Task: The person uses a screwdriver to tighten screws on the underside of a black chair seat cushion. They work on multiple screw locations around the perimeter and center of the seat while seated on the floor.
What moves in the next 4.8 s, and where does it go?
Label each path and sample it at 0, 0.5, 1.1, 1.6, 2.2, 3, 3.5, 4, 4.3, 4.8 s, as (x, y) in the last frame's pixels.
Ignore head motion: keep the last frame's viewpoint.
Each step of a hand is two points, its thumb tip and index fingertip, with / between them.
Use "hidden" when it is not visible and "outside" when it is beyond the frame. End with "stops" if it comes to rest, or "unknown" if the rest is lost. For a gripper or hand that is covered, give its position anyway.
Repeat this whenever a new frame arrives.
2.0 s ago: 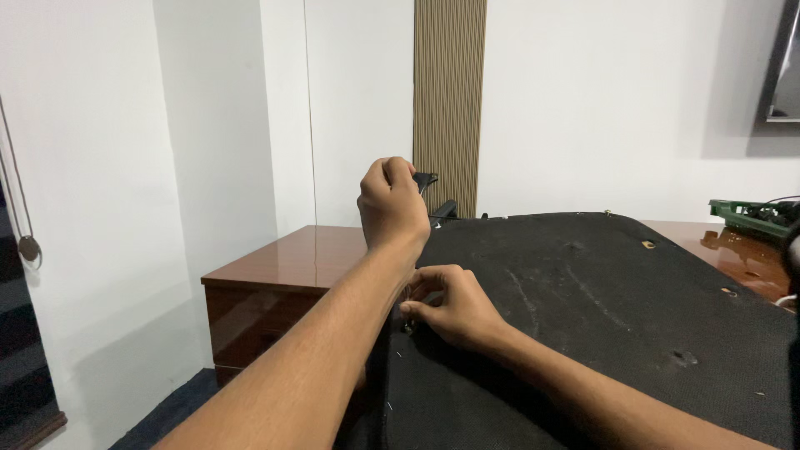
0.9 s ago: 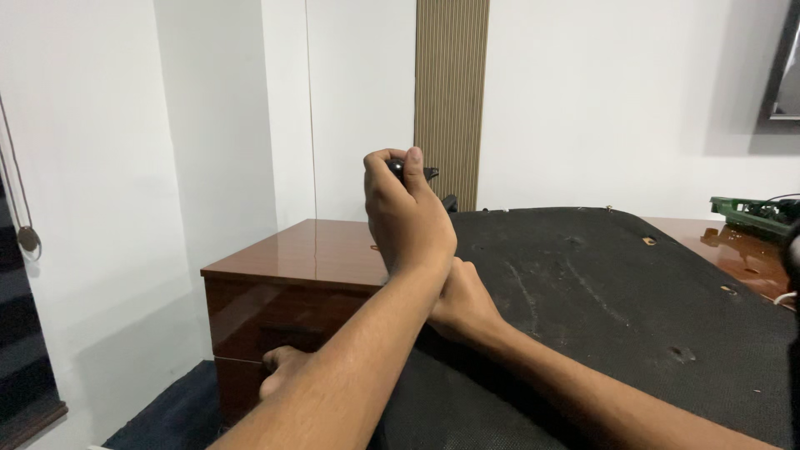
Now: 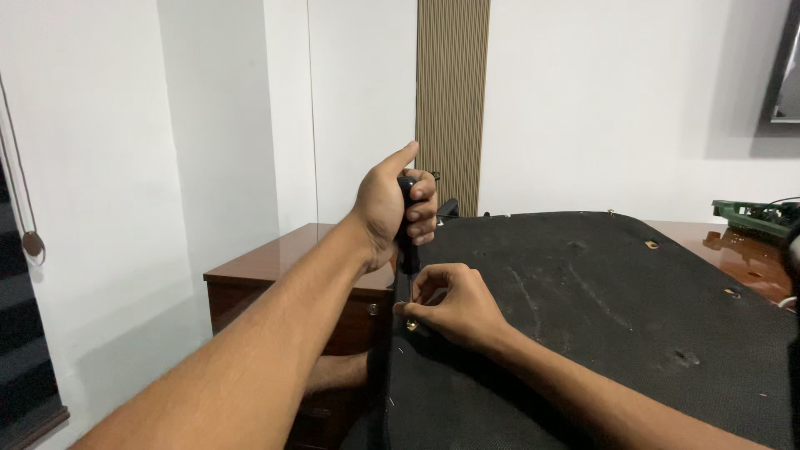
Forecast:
black-handled screwdriver: (409, 245) (423, 177) (414, 213) (406, 244) (420, 185) (410, 242) (431, 178) (419, 222) (411, 249) (425, 170)
left hand: (410, 140)/(406, 195) (441, 148)/(442, 168) (437, 155)/(433, 192) (426, 145)/(394, 169) (442, 159)/(430, 173) (448, 191)/(424, 190) (457, 161)/(444, 161) (453, 181)/(442, 198) (449, 177)/(430, 189) (444, 144)/(447, 159)
right hand: (399, 310)/(418, 306) (408, 299)/(422, 297) (402, 307)/(406, 304) (398, 305)/(395, 299) (399, 303)/(414, 294) (405, 302)/(403, 298) (409, 300)/(414, 298) (404, 306)/(403, 296) (406, 309)/(407, 307) (409, 297)/(405, 275)

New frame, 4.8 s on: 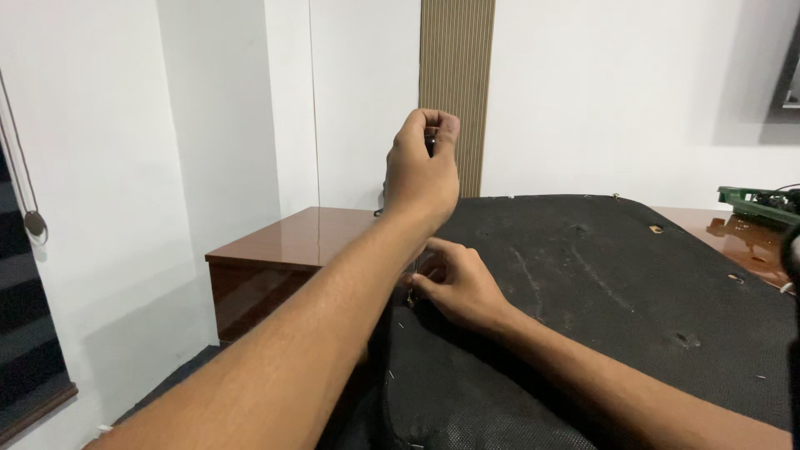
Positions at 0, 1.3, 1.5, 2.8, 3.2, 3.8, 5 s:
black-handled screwdriver: (429, 150) (457, 210) (459, 222) (448, 237) (450, 242) (437, 245) (445, 241)
left hand: (449, 122)/(451, 139) (446, 121)/(480, 165) (393, 234)/(385, 243) (378, 331)/(378, 352) (383, 345)/(364, 361) (398, 339)/(400, 336) (379, 332)/(363, 364)
right hand: (410, 278)/(407, 257) (425, 256)/(422, 272) (434, 235)/(432, 233) (431, 238)/(433, 245) (446, 230)/(435, 245) (433, 235)/(424, 250) (443, 233)/(432, 248)

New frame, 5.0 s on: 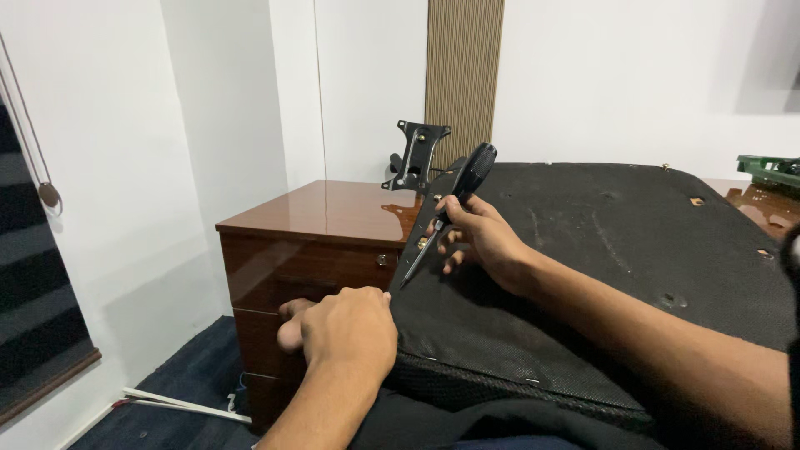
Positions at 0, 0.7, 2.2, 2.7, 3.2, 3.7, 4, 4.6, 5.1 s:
black-handled screwdriver: (452, 206) (458, 210) (469, 199) (469, 199) (468, 203) stops
left hand: (386, 294)/(371, 326) (411, 298)/(388, 305) (420, 291)/(392, 286) (401, 293)/(376, 286) (395, 301)/(390, 309) (398, 287)/(373, 291) (397, 289)/(376, 296) (405, 281)/(385, 298) (386, 311)/(386, 291)
right hand: (450, 198)/(439, 213) (458, 194)/(449, 214) (463, 192)/(454, 204) (468, 191)/(458, 204) (468, 191)/(457, 207) (467, 191)/(457, 205) (465, 192)/(456, 207) (459, 194)/(448, 207) (461, 195)/(450, 209)

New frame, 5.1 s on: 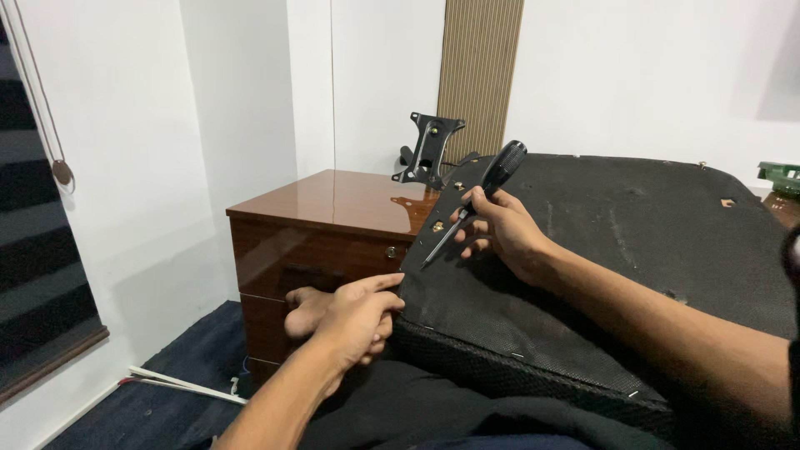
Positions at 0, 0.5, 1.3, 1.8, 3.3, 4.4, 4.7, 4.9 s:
black-handled screwdriver: (479, 198) (465, 198) (463, 206) (452, 199) (429, 210) (333, 227) (344, 225) (336, 232)
left hand: (396, 301)/(396, 281) (440, 320)/(409, 292) (413, 280)/(397, 295) (438, 301)/(425, 277) (416, 304)/(397, 295) (355, 222)/(336, 223) (368, 225)/(353, 219) (357, 236)/(348, 225)
right hand: (477, 188)/(465, 202) (464, 190)/(453, 198) (436, 228)/(444, 199) (431, 230)/(431, 212) (421, 244)/(411, 208) (395, 290)/(389, 278) (390, 295)/(392, 283) (392, 299)/(389, 283)

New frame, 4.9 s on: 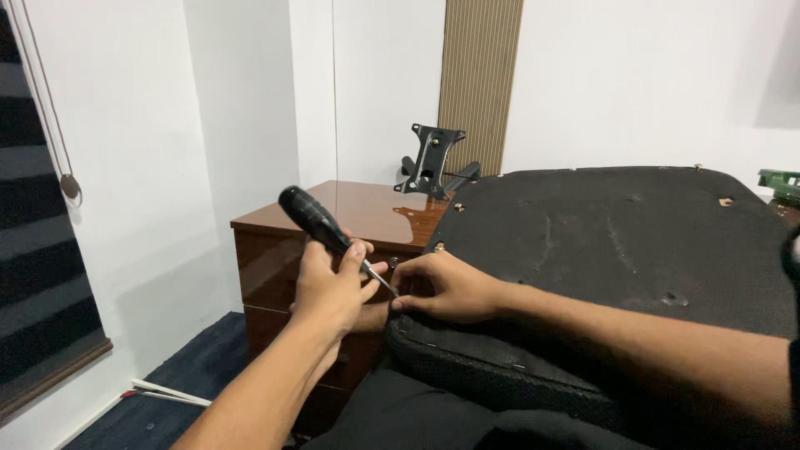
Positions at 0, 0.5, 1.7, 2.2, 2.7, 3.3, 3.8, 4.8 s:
black-handled screwdriver: (340, 244) (346, 238) (351, 231) (374, 221) (377, 222) (364, 221) (390, 210) (385, 218)
left hand: (360, 248)/(352, 237) (372, 240)/(337, 240) (369, 233)/(356, 219) (399, 228)/(372, 226) (388, 233)/(395, 218) (384, 210)/(360, 212) (397, 212)/(395, 226) (397, 220)/(391, 224)
right hand: (396, 310)/(393, 294) (398, 301)/(395, 291) (399, 293)/(386, 276) (395, 289)/(387, 273) (396, 283)/(389, 272) (398, 288)/(401, 282) (401, 276)/(387, 257) (399, 277)/(388, 261)

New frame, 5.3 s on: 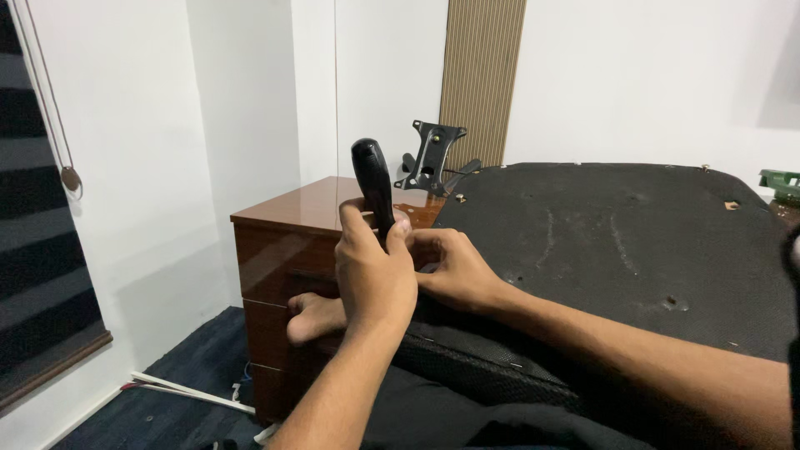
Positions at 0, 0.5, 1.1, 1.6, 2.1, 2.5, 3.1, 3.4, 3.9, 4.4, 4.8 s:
black-handled screwdriver: (382, 217) (385, 217) (382, 213) (381, 216) (386, 213) (390, 212) (393, 221) (388, 214) (392, 218) (490, 180) (644, 182)
left hand: (402, 219)/(376, 215) (403, 218)/(381, 213) (389, 217)/(387, 213) (396, 217)/(375, 215) (399, 212)/(389, 219) (399, 213)/(372, 207) (412, 223)/(399, 228) (399, 220)/(393, 210) (411, 218)/(398, 211) (491, 281)/(430, 244) (650, 426)/(608, 327)
right hand: (397, 277)/(393, 260) (397, 273)/(389, 256) (399, 273)/(385, 250) (394, 273)/(392, 257) (397, 271)/(388, 254) (400, 275)/(392, 258) (399, 275)/(398, 262) (402, 276)/(392, 256) (398, 273)/(395, 256) (464, 227)/(463, 229) (599, 218)/(594, 221)

